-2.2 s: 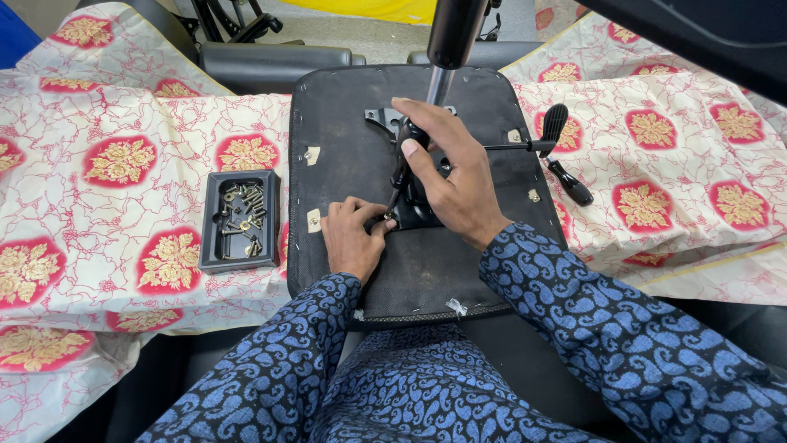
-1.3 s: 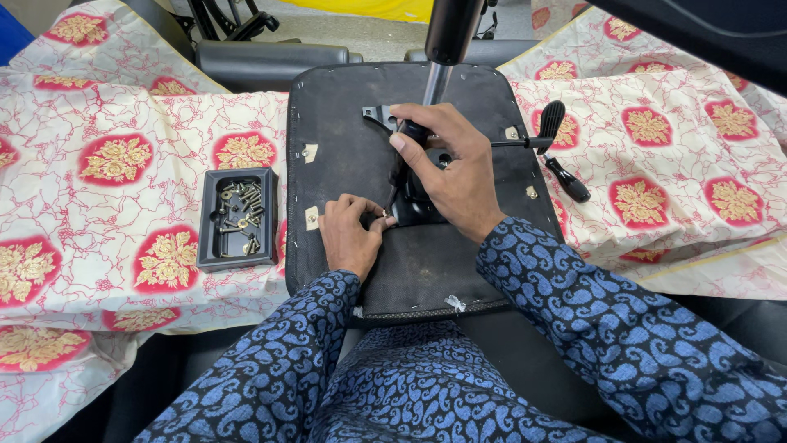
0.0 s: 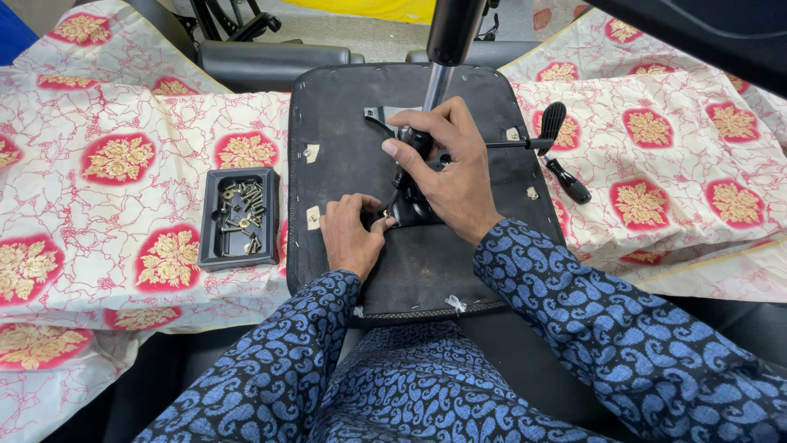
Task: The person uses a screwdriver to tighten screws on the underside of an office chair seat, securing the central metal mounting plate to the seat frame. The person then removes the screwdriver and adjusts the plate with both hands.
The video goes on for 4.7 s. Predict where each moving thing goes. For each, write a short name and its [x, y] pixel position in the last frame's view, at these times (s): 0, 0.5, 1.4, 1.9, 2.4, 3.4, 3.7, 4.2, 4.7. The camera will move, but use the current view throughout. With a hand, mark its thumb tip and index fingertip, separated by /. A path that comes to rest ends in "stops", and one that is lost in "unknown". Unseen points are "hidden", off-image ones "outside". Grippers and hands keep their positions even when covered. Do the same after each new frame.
right hand: [391, 147]/[393, 119] [388, 152]/[389, 121] [406, 131]/[394, 93] [407, 129]/[401, 99] [388, 139]/[389, 115] [409, 123]/[400, 83] [397, 139]/[392, 108] [412, 132]/[407, 86] [421, 128]/[411, 83]

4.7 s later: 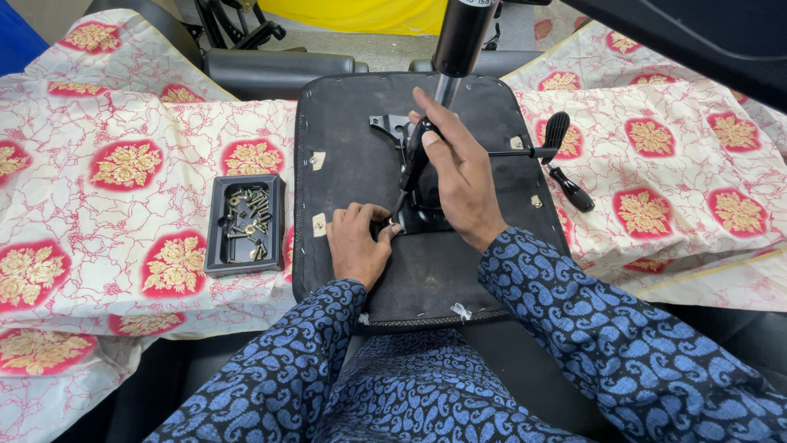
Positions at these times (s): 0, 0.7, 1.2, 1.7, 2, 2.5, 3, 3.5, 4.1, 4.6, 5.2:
right hand: [428, 136]/[418, 93] [414, 138]/[406, 96] [408, 142]/[402, 113] [396, 148]/[399, 133] [425, 136]/[410, 109] [422, 138]/[404, 108] [402, 139]/[402, 119] [414, 134]/[402, 102] [428, 129]/[418, 92] [415, 129]/[404, 103] [404, 139]/[399, 118]

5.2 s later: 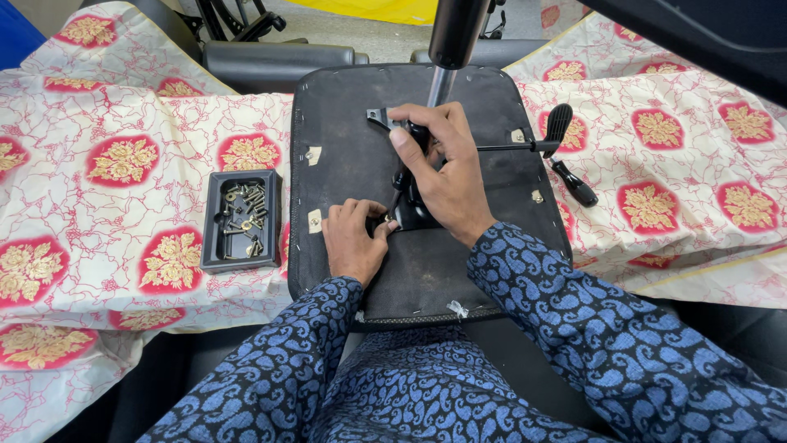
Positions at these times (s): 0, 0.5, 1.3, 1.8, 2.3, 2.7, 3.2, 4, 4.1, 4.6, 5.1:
right hand: [398, 135]/[392, 112] [388, 146]/[394, 119] [421, 127]/[417, 104] [387, 155]/[381, 127] [396, 145]/[384, 99] [384, 149]/[378, 122] [382, 154]/[382, 125] [397, 146]/[387, 117] [400, 146]/[389, 111] [402, 143]/[395, 121] [383, 154]/[386, 125]

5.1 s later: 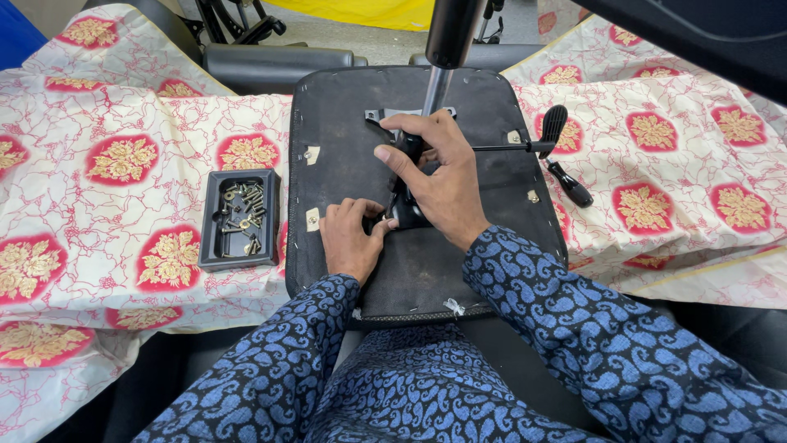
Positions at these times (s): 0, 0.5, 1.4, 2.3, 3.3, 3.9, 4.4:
right hand: [381, 153]/[384, 124] [398, 136]/[394, 106] [408, 139]/[398, 102] [397, 146]/[389, 101] [388, 146]/[389, 122] [389, 148]/[390, 121] [391, 152]/[383, 116]

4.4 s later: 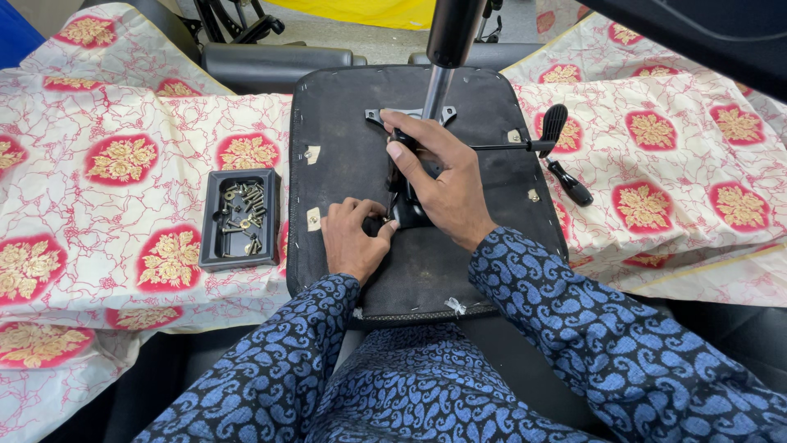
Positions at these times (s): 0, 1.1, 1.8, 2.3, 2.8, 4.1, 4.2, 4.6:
right hand: [392, 151]/[385, 115] [410, 137]/[397, 99] [402, 141]/[391, 105] [408, 140]/[395, 100] [405, 145]/[392, 106] [404, 143]/[392, 102] [401, 146]/[393, 106] [400, 141]/[394, 114]

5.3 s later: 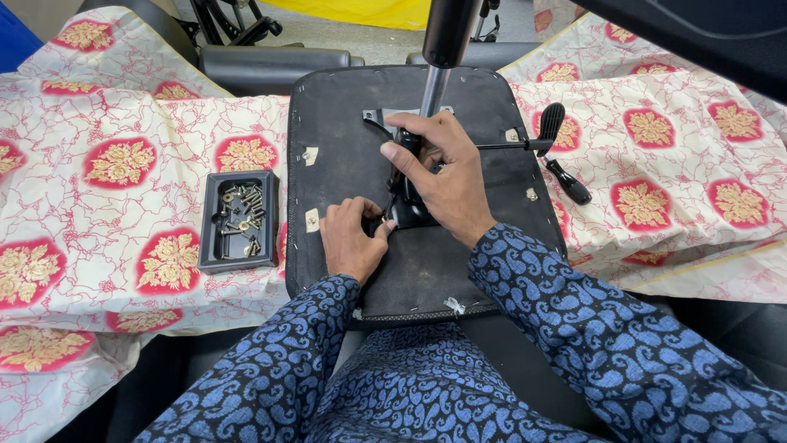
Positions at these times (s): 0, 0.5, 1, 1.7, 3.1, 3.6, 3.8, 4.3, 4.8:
right hand: [389, 151]/[389, 118] [390, 149]/[385, 116] [399, 142]/[390, 103] [402, 141]/[399, 101] [409, 142]/[405, 100] [401, 141]/[387, 109] [401, 145]/[394, 104] [401, 136]/[393, 105] [393, 140]/[392, 119]

